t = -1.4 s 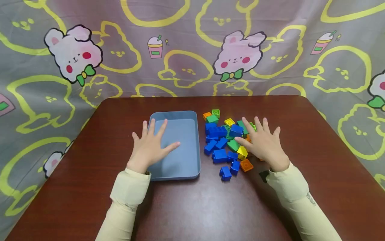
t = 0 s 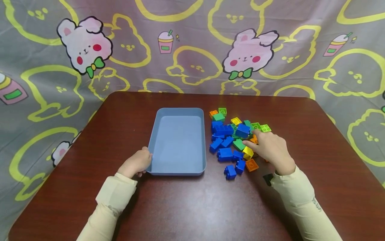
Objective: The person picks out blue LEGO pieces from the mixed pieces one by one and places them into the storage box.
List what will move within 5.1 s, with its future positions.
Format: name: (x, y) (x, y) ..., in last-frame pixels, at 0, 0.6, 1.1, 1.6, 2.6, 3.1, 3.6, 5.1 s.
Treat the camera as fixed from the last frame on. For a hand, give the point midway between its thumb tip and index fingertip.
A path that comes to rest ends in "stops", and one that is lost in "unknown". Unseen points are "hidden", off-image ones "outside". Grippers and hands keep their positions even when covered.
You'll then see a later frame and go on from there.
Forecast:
blue square brick: (243, 131) (243, 131) (241, 129) (241, 129) (240, 129) (234, 126) (210, 132) (178, 161)
right hand: (248, 141) (244, 134) (242, 133) (244, 133) (244, 134) (238, 131) (215, 137) (181, 162)

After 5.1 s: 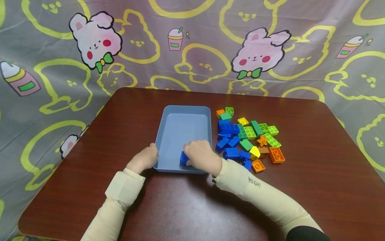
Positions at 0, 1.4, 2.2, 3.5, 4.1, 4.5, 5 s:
small blue brick: (245, 155) (245, 155) (245, 155) (245, 154) (245, 153) (245, 153) (243, 145)
right hand: (188, 160) (201, 150) (243, 143) (244, 156) (243, 157) (244, 159) (245, 152)

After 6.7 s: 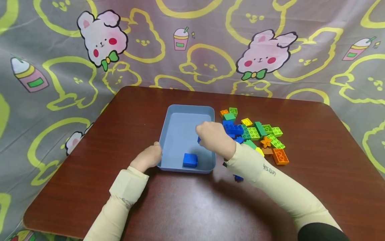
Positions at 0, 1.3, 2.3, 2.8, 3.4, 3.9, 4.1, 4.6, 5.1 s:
small blue brick: (200, 140) (192, 149) stops
right hand: (201, 141) (190, 146) (189, 147) (190, 146) (203, 144) (220, 144) (227, 147) (232, 150) (236, 153)

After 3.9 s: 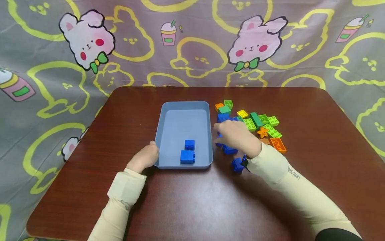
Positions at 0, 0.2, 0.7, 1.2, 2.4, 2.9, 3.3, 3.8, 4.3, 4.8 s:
blue square brick: (230, 148) (230, 148) (230, 148) (230, 148) (230, 147) (230, 147) (230, 148) (231, 145) (228, 133) (218, 129)
right hand: (215, 139) (222, 141) (228, 144) (232, 147) (232, 149) (231, 150) (232, 150) (233, 145) (231, 134) (221, 130)

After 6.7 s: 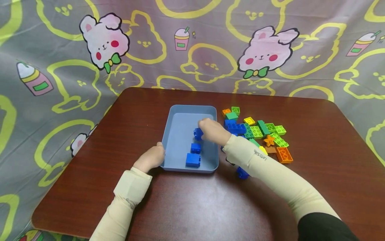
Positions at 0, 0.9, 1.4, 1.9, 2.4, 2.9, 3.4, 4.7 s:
right hand: (200, 135) (195, 136) (195, 137) (193, 138) (194, 139) (196, 137) (201, 135) (225, 148)

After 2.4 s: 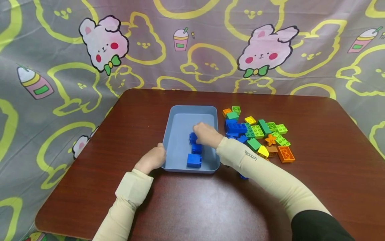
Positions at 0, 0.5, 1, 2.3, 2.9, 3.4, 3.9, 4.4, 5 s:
right hand: (194, 139) (197, 137) (202, 136) (225, 149) (235, 162) (238, 170) (238, 172) stops

